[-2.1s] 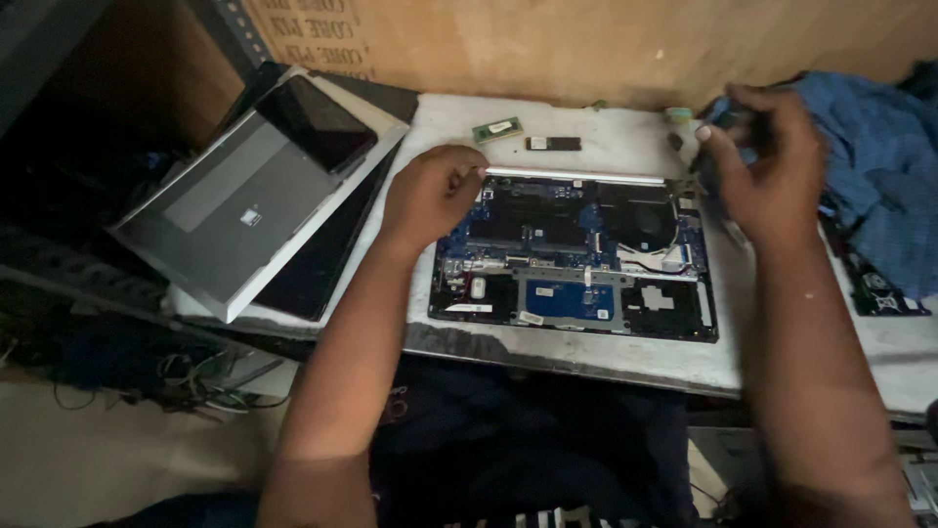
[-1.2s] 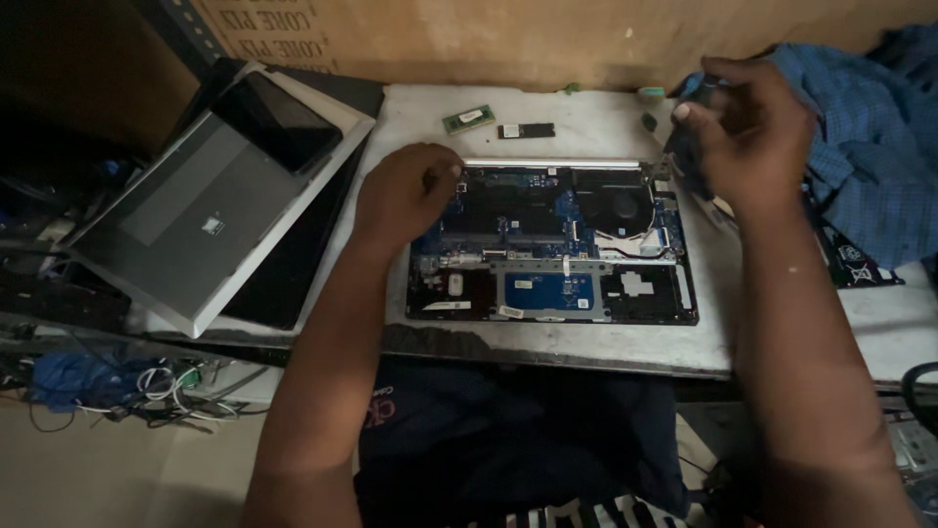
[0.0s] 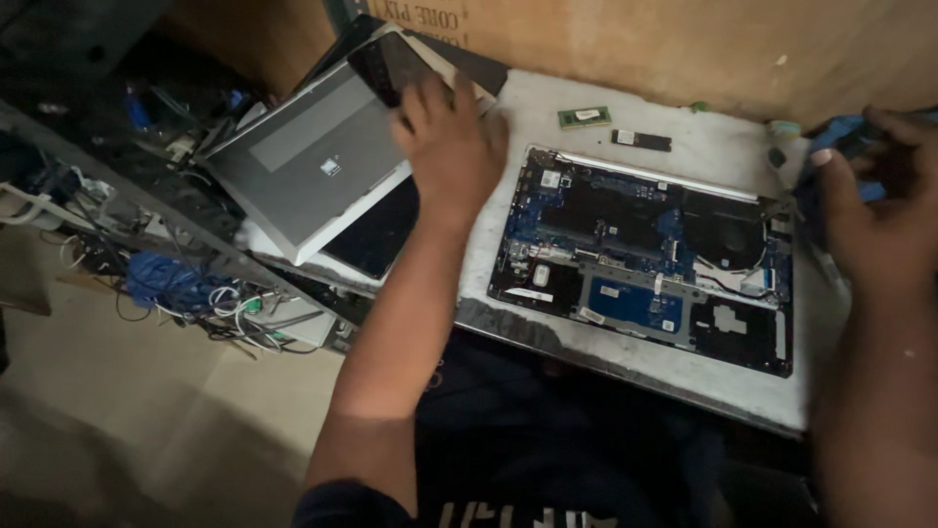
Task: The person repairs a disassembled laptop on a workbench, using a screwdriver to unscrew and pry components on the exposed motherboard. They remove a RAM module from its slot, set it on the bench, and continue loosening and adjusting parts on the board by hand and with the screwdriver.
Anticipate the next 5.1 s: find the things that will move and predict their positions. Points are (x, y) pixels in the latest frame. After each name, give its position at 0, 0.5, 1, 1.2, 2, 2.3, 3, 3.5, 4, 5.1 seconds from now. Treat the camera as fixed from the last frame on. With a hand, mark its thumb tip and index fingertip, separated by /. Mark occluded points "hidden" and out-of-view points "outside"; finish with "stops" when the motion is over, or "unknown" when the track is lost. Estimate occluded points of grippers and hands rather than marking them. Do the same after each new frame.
black screwdriver with blue cap: (811, 175) (817, 166) (828, 170) (817, 174) (838, 175) (824, 176) outside (841, 205) (806, 209) (796, 209)
left hand: (503, 117)/(463, 71) (553, 153)/(550, 125) (554, 156)/(548, 135) (548, 158)/(544, 137) (542, 157)/(540, 139) (543, 155)/(541, 141) (550, 159)/(550, 138) (551, 175)/(548, 146) (546, 173)/(539, 147) (546, 155)/(532, 147)
right hand: (828, 172)/(869, 137) (835, 160)/(868, 120) (837, 170)/(887, 132) (832, 160)/(874, 124) (873, 151)/(937, 120) (848, 156)/(906, 115) outside (832, 211)/(856, 185) (797, 216)/(816, 191) (794, 219)/(810, 198)

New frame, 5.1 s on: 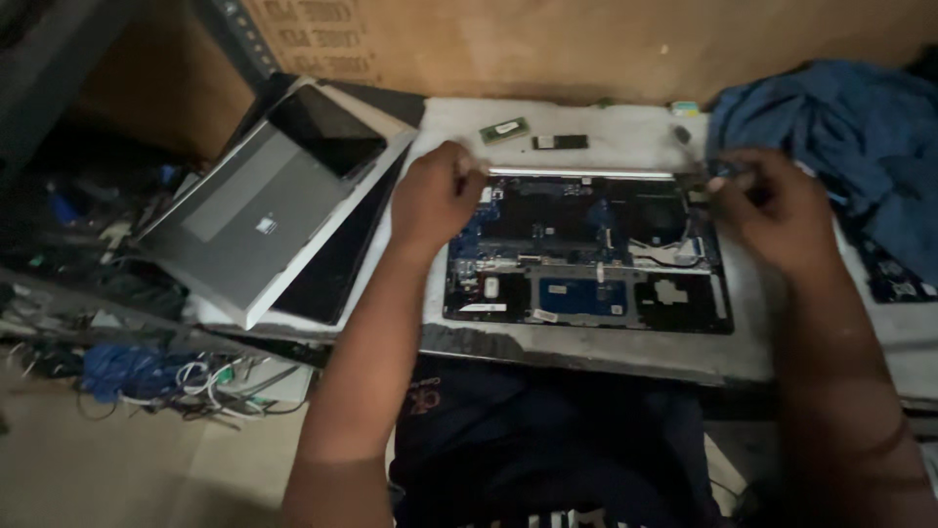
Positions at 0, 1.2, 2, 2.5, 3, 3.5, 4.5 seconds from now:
black screwdriver with blue cap: (715, 175) (714, 177) (726, 174) (718, 175) (707, 181) (767, 173) (668, 152)
left hand: (481, 171)/(466, 166) (477, 165)/(473, 154) (426, 263)/(424, 248) (511, 154)/(507, 152) (522, 134)/(515, 139) (542, 170)/(540, 184) (551, 186)/(554, 197)
right hand: (716, 184)/(725, 162) (714, 191)/(723, 170) (729, 188)/(730, 161) (718, 186)/(731, 154) (707, 194)/(715, 159) (796, 137)/(836, 109) (700, 130)/(747, 122)

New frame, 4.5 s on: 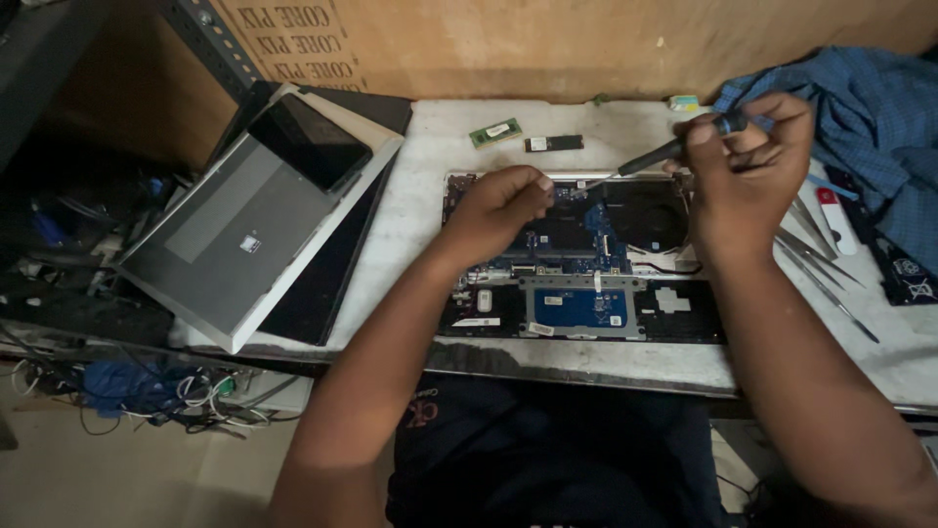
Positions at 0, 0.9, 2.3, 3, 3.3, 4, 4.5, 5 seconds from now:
black screwdriver with blue cap: (667, 151) (679, 122) (752, 217) (731, 237) stops
black M.2 SSD with white label: (554, 142) (554, 142) (676, 239) (667, 259) stops
left hand: (546, 189)/(550, 200) (454, 157)/(451, 156) (515, 174)/(514, 173) stops
right hand: (700, 127)/(749, 117) (666, 131)/(680, 97) (714, 238)/(710, 223) (704, 259)/(691, 243) stops

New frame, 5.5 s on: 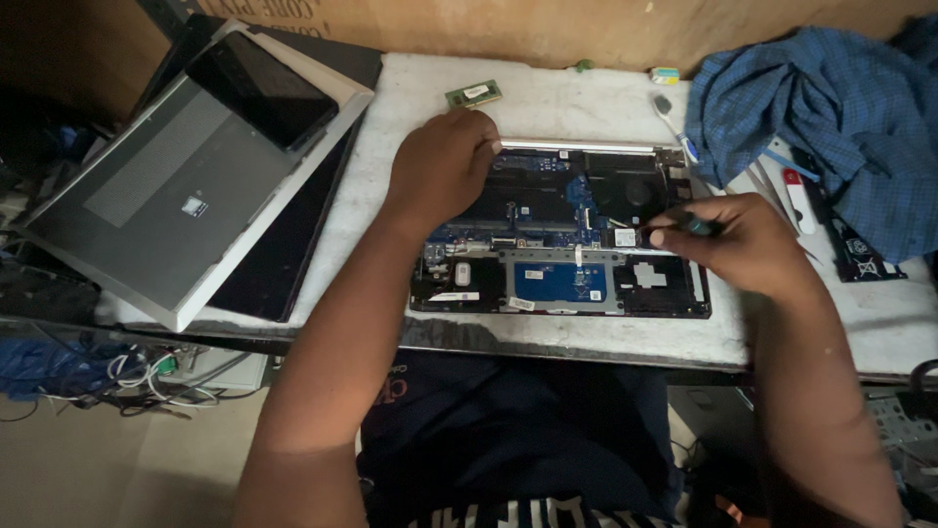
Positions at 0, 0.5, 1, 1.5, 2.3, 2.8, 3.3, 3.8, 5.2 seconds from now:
black screwdriver with blue cap: (683, 223) (670, 232) (666, 228) (655, 235) (650, 236) (688, 215) (726, 162) (690, 142) (659, 156)
left hand: (491, 148)/(488, 145) (493, 147)/(488, 144) (492, 148)/(491, 146) (492, 147)/(488, 144) (490, 148)/(490, 143) (519, 153)/(510, 149) (540, 179)/(547, 178) (545, 195)/(554, 183) (536, 185)/(546, 171)
right hand: (662, 244)/(656, 226) (650, 260)/(651, 232) (649, 251)/(655, 229) (643, 253)/(656, 225) (641, 257)/(646, 224) (663, 244)/(670, 210) (745, 137)/(717, 128) (755, 107)/(720, 102) (719, 142)/(687, 125)

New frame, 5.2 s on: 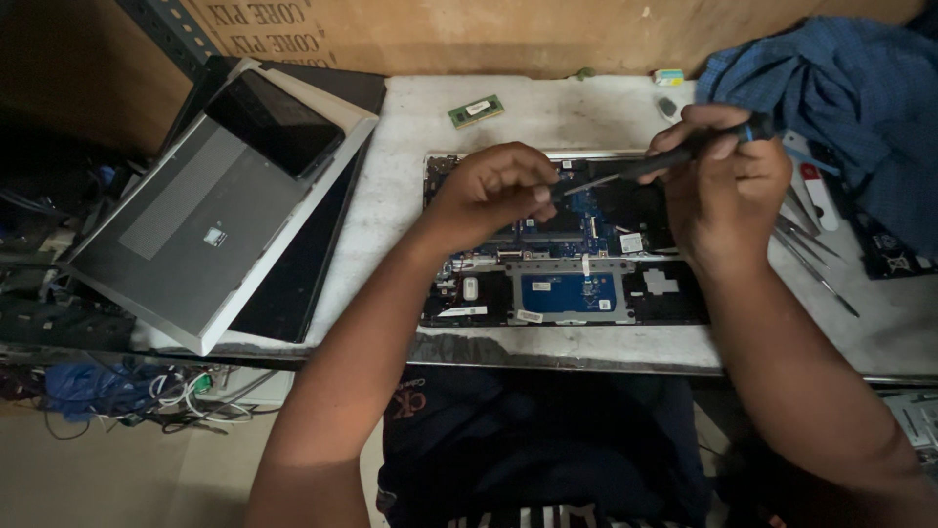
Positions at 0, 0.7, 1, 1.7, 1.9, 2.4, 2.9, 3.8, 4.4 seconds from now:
black screwdriver with blue cap: (663, 160) (662, 161) (662, 160) (658, 155) (659, 155) (652, 160) (651, 154) (673, 142) (668, 142)
left hand: (542, 195)/(551, 181) (546, 193)/(553, 178) (548, 197)/(555, 182) (542, 197)/(550, 181) (543, 196)/(549, 192) (546, 205)/(551, 201) (541, 190)/(557, 187) (379, 121)/(323, 101) (366, 118)/(244, 100)
right hand: (723, 143)/(689, 127) (713, 144)/(681, 130) (695, 139)/(678, 136) (697, 135)/(679, 135) (691, 130)/(679, 128) (670, 136)/(664, 134) (679, 124)/(670, 122) (706, 119)/(692, 122) (698, 118)/(689, 120)

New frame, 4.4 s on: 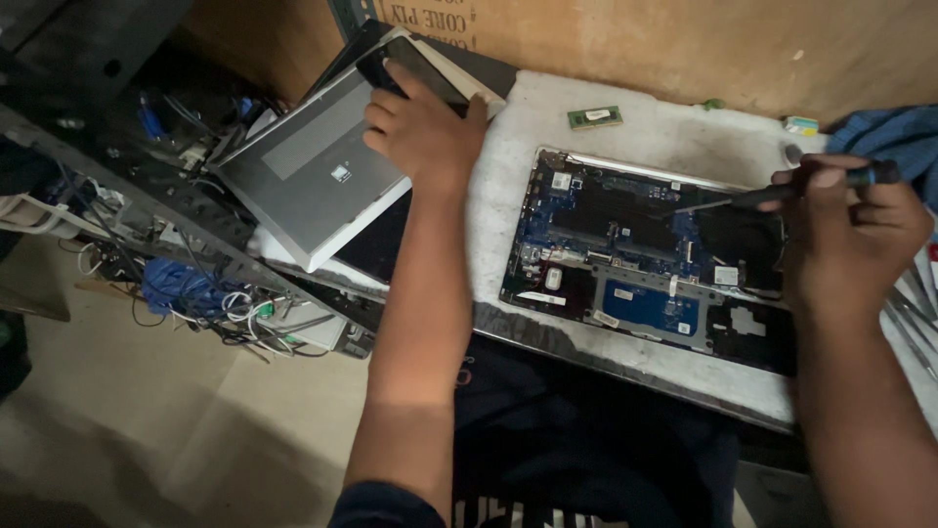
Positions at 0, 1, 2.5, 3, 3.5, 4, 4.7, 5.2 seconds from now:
black screwdriver with blue cap: (784, 191) (780, 191) (786, 192) (815, 187) outside (927, 251) (869, 263) (865, 262)
black smartphone: (410, 76) (434, 26) (446, 67) (432, 93) stops
left hand: (481, 102)/(381, 61) (480, 77)/(385, 26) (486, 83)/(449, 41) (607, 179)/(608, 172) (671, 275)/(687, 247) (704, 338)/(733, 305) (701, 337)/(727, 308) (713, 332)/(739, 301)
right hand: (825, 173)/(813, 173) (816, 174)/(802, 172) (823, 171)/(809, 171) (874, 168)/(857, 167) outside outside (893, 237)/(890, 238) (899, 232)/(895, 237)

